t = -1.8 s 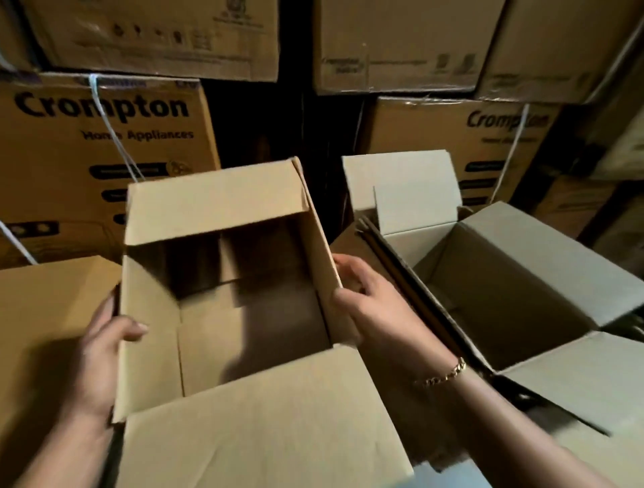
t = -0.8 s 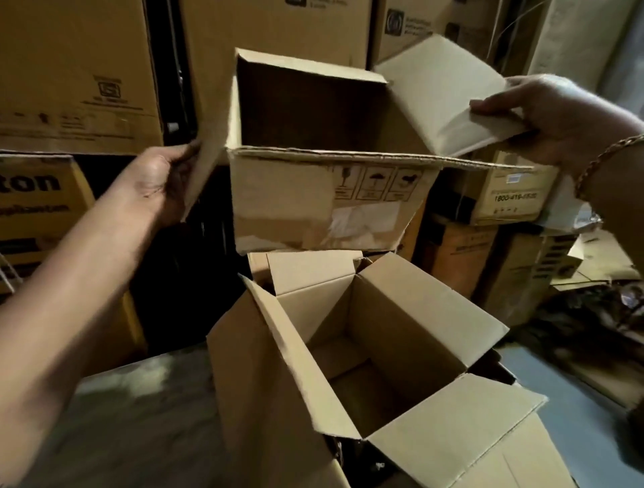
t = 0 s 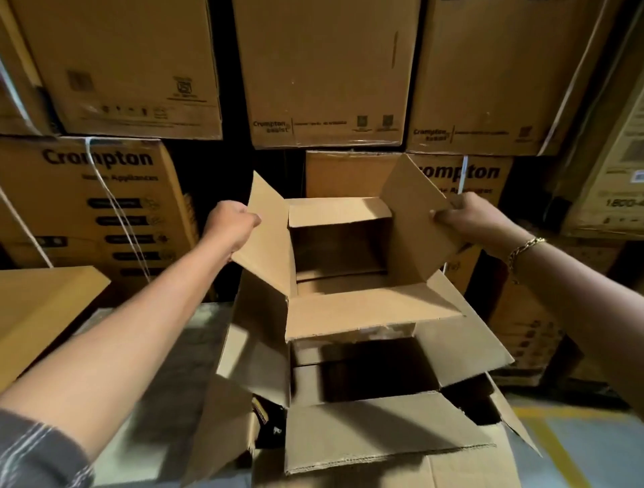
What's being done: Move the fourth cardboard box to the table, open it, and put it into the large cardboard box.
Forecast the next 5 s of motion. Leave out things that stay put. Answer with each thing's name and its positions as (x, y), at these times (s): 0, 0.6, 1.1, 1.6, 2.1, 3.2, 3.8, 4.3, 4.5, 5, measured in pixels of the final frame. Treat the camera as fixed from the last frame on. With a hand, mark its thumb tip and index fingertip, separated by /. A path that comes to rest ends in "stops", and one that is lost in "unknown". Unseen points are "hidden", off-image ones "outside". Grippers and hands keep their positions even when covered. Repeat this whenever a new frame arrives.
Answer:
plain brown cardboard box: (347, 267) (347, 330) (345, 351) (341, 356) (339, 345) (344, 343) (349, 335) (344, 343) (344, 340) (348, 339)
left hand: (261, 216)/(252, 227) (280, 292)/(273, 300) (292, 322)/(284, 315) (296, 335)/(285, 308) (294, 335)/(280, 316) (292, 334)/(282, 324) (292, 346)/(286, 341) (298, 359)/(287, 335) (302, 357)/(293, 329) (307, 360)/(291, 339)
right hand: (430, 212)/(437, 216) (412, 288)/(412, 289) (410, 327)/(407, 325) (345, 372)/(348, 360) (344, 308)/(336, 280) (353, 382)/(364, 379) (357, 375)/(384, 386) (340, 349)/(345, 320) (341, 310)/(347, 281) (346, 310)/(351, 292)

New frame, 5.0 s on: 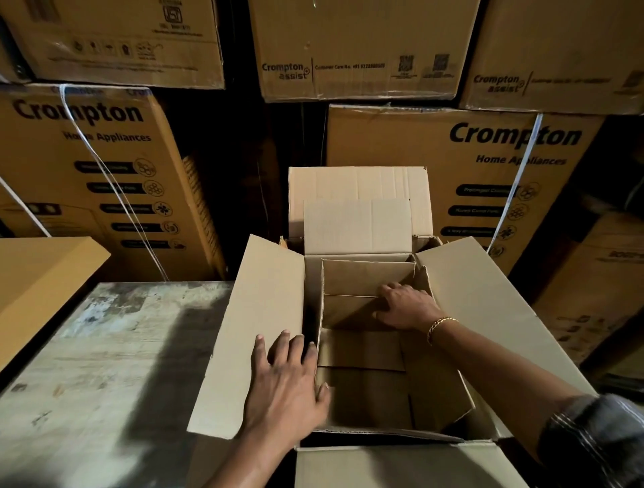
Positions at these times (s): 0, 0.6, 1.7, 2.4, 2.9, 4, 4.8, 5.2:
left hand: (325, 389)/(305, 355) (328, 385)/(303, 350) (331, 381)/(308, 346) (337, 379)/(308, 359) (338, 379)/(310, 361) (339, 363)/(305, 344) (334, 339)/(309, 290) (313, 333)/(291, 268)
right hand: (374, 315)/(380, 290) (394, 351)/(393, 328) (377, 297)/(375, 266) (385, 293)/(390, 292) (380, 296)/(386, 292) (378, 301)/(384, 304) (406, 329)/(412, 282) (400, 327)/(422, 266)

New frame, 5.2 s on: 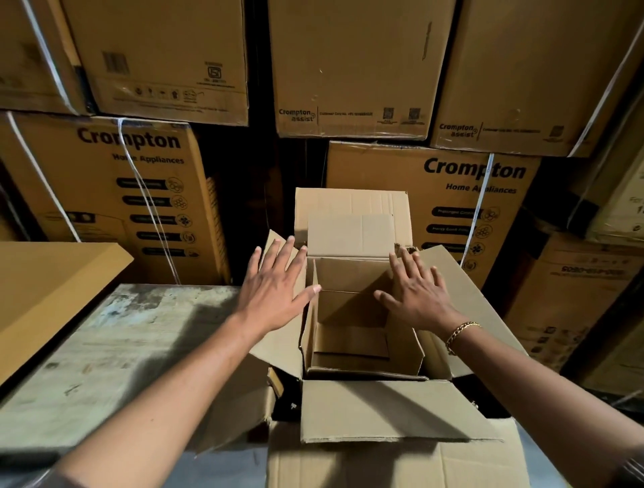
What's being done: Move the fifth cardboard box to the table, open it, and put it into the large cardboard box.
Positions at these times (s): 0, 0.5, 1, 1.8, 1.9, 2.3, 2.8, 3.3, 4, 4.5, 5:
left hand: (317, 283)/(303, 244) (120, 255)/(105, 207) outside outside outside outside outside outside outside outside outside
right hand: (377, 288)/(393, 249) (216, 246)/(240, 200) outside outside outside outside outside outside outside outside outside

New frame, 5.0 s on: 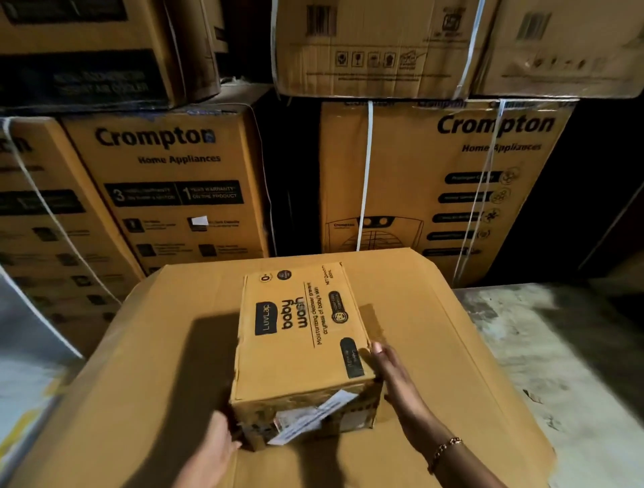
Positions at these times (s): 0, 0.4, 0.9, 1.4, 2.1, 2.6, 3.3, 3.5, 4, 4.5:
yellow-brown baby wash box: (304, 352) (316, 349) (326, 339) (281, 334) (344, 315) outside outside outside outside outside
left hand: (223, 393)/(248, 398) (247, 356)/(262, 354) (244, 347)/(262, 354) (206, 377)/(221, 378) (305, 300)/(282, 297) outside/(612, 307) outside outside outside outside
right hand: (374, 342)/(368, 341) (385, 343)/(384, 368) (394, 336)/(386, 345) (267, 336)/(287, 308) (370, 313)/(387, 303) outside outside outside outside outside

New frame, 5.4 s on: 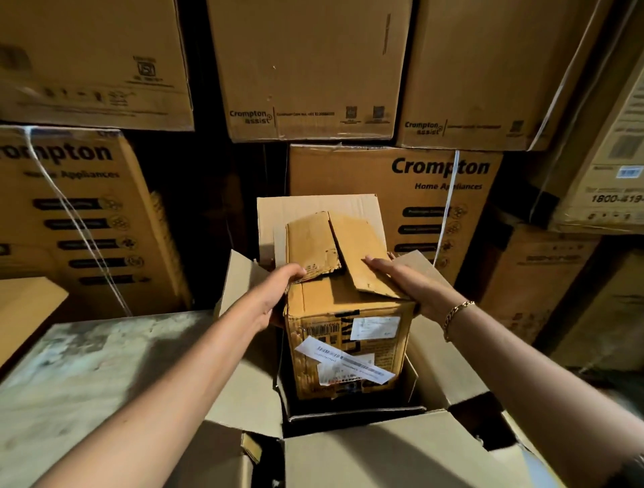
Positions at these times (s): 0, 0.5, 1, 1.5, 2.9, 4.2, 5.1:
yellow-brown baby wash box: (347, 302) (348, 337) (349, 352) (352, 353) (350, 348) (337, 337) (352, 354)
left hand: (307, 272)/(304, 279) (313, 318)/(307, 323) (321, 349)/(302, 337) (344, 342)/(315, 307) (345, 389)/(301, 338) (350, 379)/(305, 341) (344, 398)/(311, 346)
right hand: (366, 259)/(368, 285) (368, 309)/(371, 324) (349, 339)/(374, 328) (381, 329)/(386, 300) (377, 394)/(380, 392) (332, 308)/(333, 274) (378, 399)/(377, 348)

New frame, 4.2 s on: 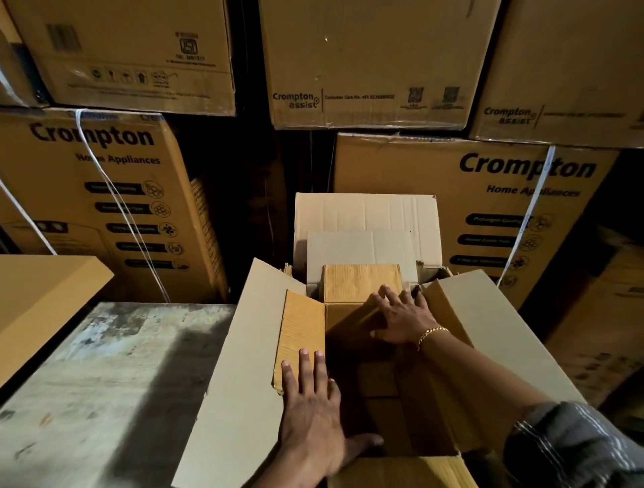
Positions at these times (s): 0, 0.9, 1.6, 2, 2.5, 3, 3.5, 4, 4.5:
yellow-brown baby wash box: (372, 372) (391, 409) (384, 411) (384, 411) (391, 409) (388, 400) (381, 379) (375, 378) (389, 375)
left hand: (384, 439)/(334, 372) (375, 473)/(340, 385) (351, 436)/(330, 359) (327, 430)/(307, 346) (368, 428)/(348, 359) outside/(370, 422) outside/(351, 415) outside/(345, 429) (411, 433)/(369, 364)
right hand: (370, 333)/(374, 290) outside/(423, 400) (442, 426)/(447, 370) (450, 444)/(457, 376) (420, 445)/(422, 394) (431, 460)/(440, 436) (392, 345)/(390, 290) (379, 334)/(382, 289) (406, 338)/(404, 292)

